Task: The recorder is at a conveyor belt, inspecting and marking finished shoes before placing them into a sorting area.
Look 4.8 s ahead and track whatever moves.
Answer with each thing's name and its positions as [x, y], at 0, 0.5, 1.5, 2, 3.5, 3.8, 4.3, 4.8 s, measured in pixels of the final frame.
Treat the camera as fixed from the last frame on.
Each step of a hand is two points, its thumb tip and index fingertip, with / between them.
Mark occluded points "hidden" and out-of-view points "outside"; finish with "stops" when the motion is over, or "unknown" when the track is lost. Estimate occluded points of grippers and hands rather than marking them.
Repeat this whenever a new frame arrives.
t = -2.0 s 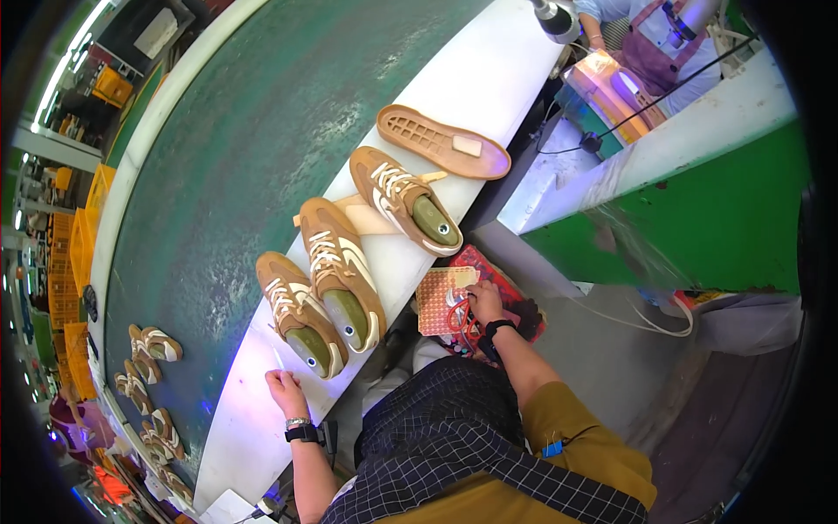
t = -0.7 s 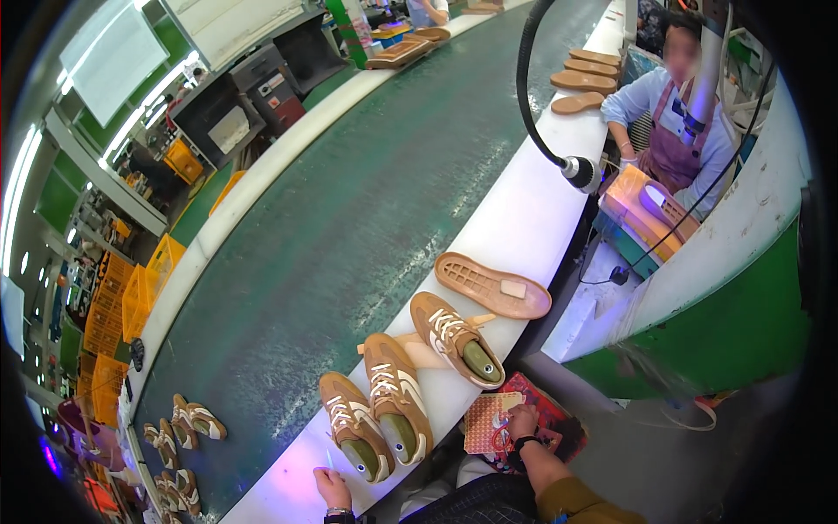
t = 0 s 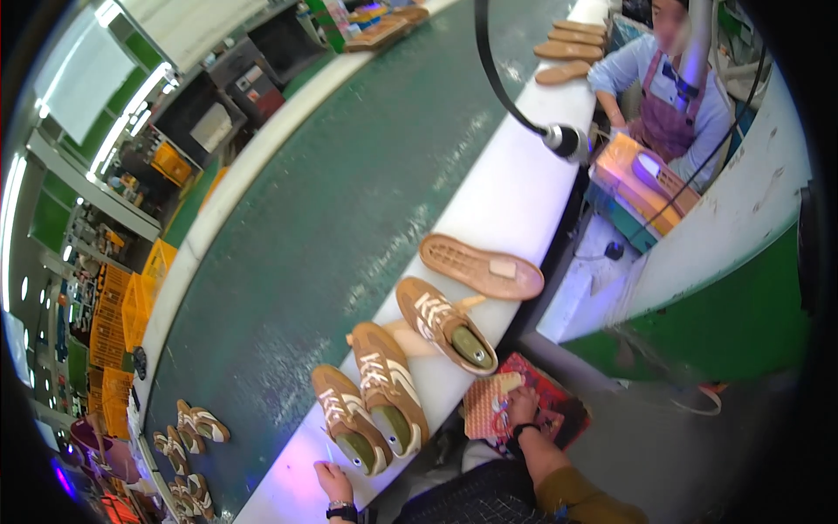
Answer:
right hand: [511, 398]/[510, 397] [510, 396]/[508, 395] [509, 396]/[510, 392] [512, 387]/[519, 377] [424, 276]/[433, 277] [425, 278]/[435, 276] [427, 273]/[436, 270] [434, 263]/[441, 262]

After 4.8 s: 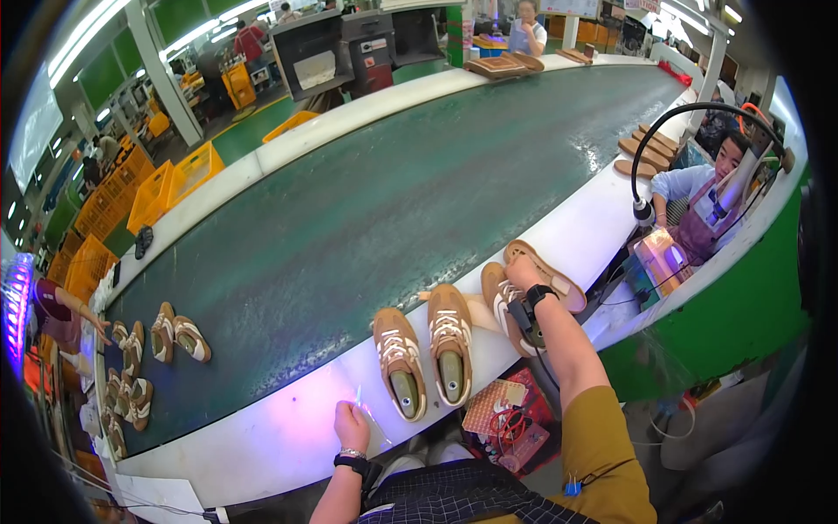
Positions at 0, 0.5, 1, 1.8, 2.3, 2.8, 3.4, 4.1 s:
thin translucent stick: [357, 396] [371, 394] [402, 400] [472, 410] [552, 275] hidden hidden hidden
left hand: [355, 409]/[353, 409] [365, 403]/[362, 402] [383, 392]/[376, 395] [482, 421]/[479, 417] [348, 415]/[327, 403] [347, 426]/[323, 412] [348, 421]/[321, 409] [357, 410]/[327, 400]
right hand: [507, 266]/[510, 269] [547, 309]/[549, 311] [523, 440]/[522, 445] [485, 435]/[480, 429] [557, 292]/[559, 290] [578, 347]/[577, 349] [562, 491]/[564, 488] [558, 506]/[559, 505]

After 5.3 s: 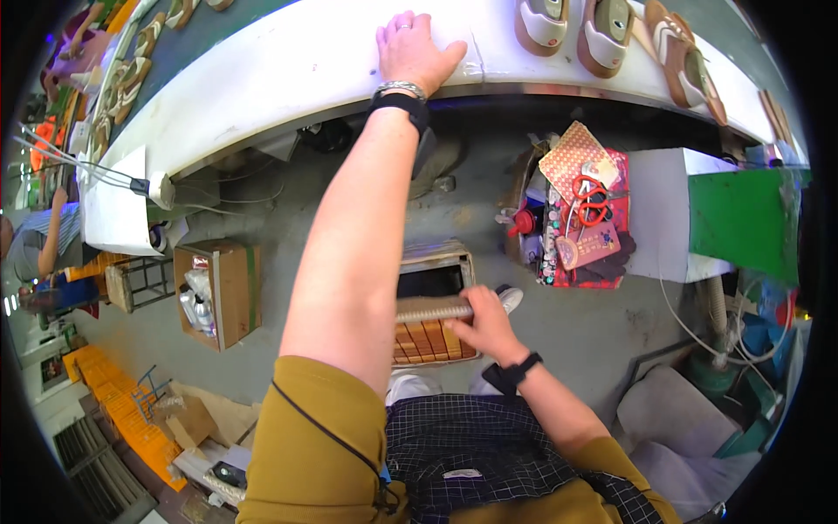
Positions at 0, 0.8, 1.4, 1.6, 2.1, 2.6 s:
brown and orange bamboo-tile seat cushion: [427, 331] [374, 378] [389, 347] [396, 334] [410, 309] [410, 309]
left hand: [464, 48]/[430, 19] [318, 361]/[332, 350] [327, 342]/[321, 320] [342, 351]/[328, 326] [406, 433]/[381, 411] [358, 432]/[347, 397]
right hand: [454, 323]/[467, 297] [468, 376]/[491, 352] [461, 345]/[479, 310] [461, 331]/[478, 289] [498, 419]/[503, 389] [457, 444]/[470, 424]

